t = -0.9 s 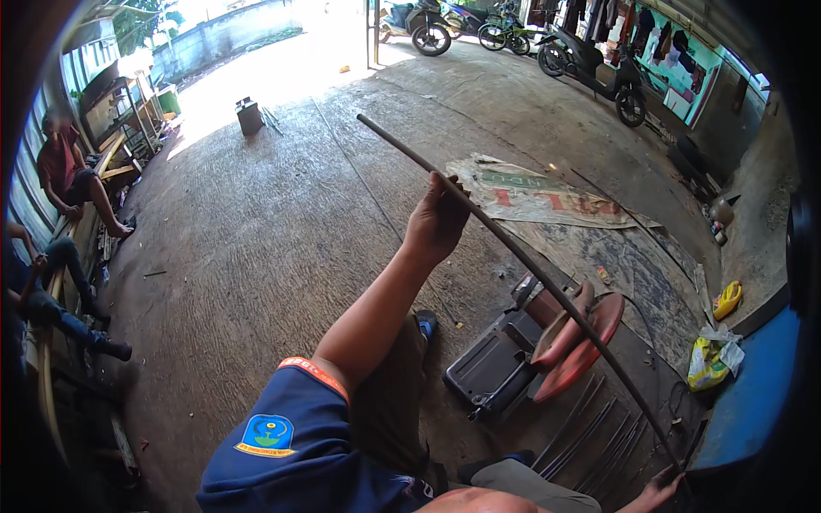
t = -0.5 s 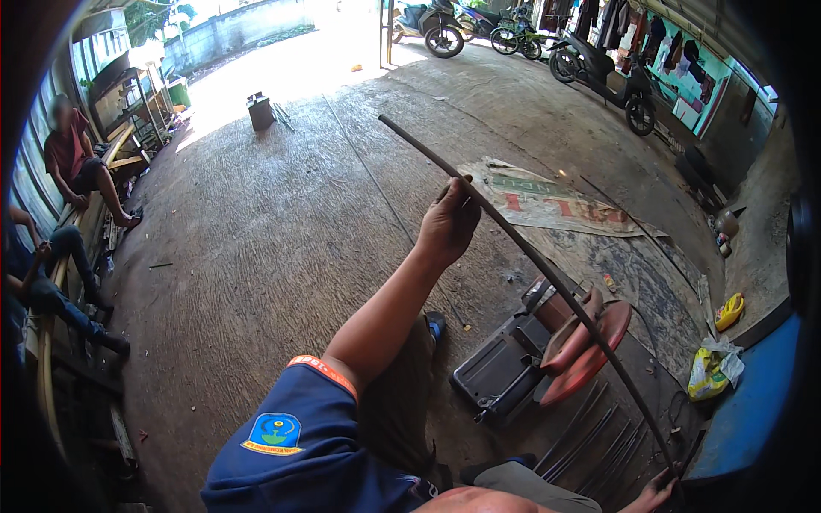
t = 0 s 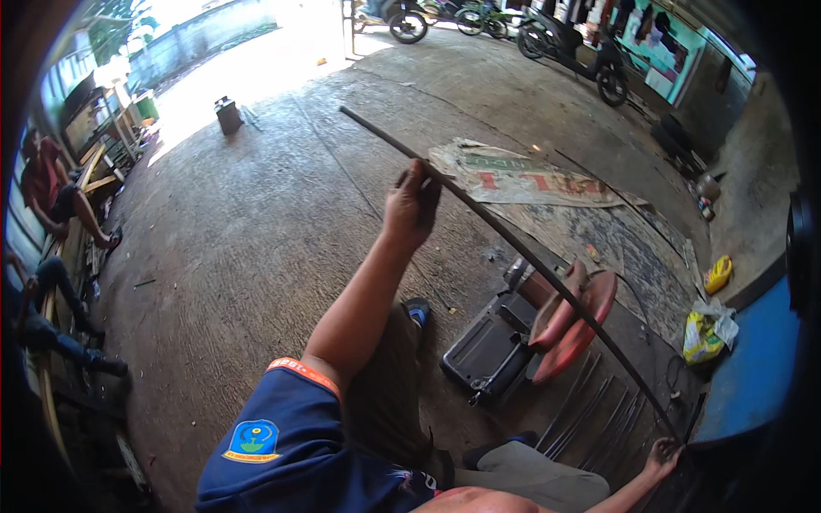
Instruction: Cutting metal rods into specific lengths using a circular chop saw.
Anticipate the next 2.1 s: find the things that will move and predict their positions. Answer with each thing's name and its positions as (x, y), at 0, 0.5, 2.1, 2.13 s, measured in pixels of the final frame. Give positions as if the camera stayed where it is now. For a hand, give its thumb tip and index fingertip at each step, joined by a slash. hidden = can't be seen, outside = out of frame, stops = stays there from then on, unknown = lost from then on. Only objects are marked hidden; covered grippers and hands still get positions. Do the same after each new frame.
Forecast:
long dark metal rod: (545, 274) (601, 339) (655, 440) (652, 439)
left hand: (413, 165)/(422, 163) (349, 154)/(357, 145) (668, 237)/(677, 254) (679, 262)/(683, 281)
right hand: (682, 445)/(683, 439) (686, 426)/(685, 423) outside outside

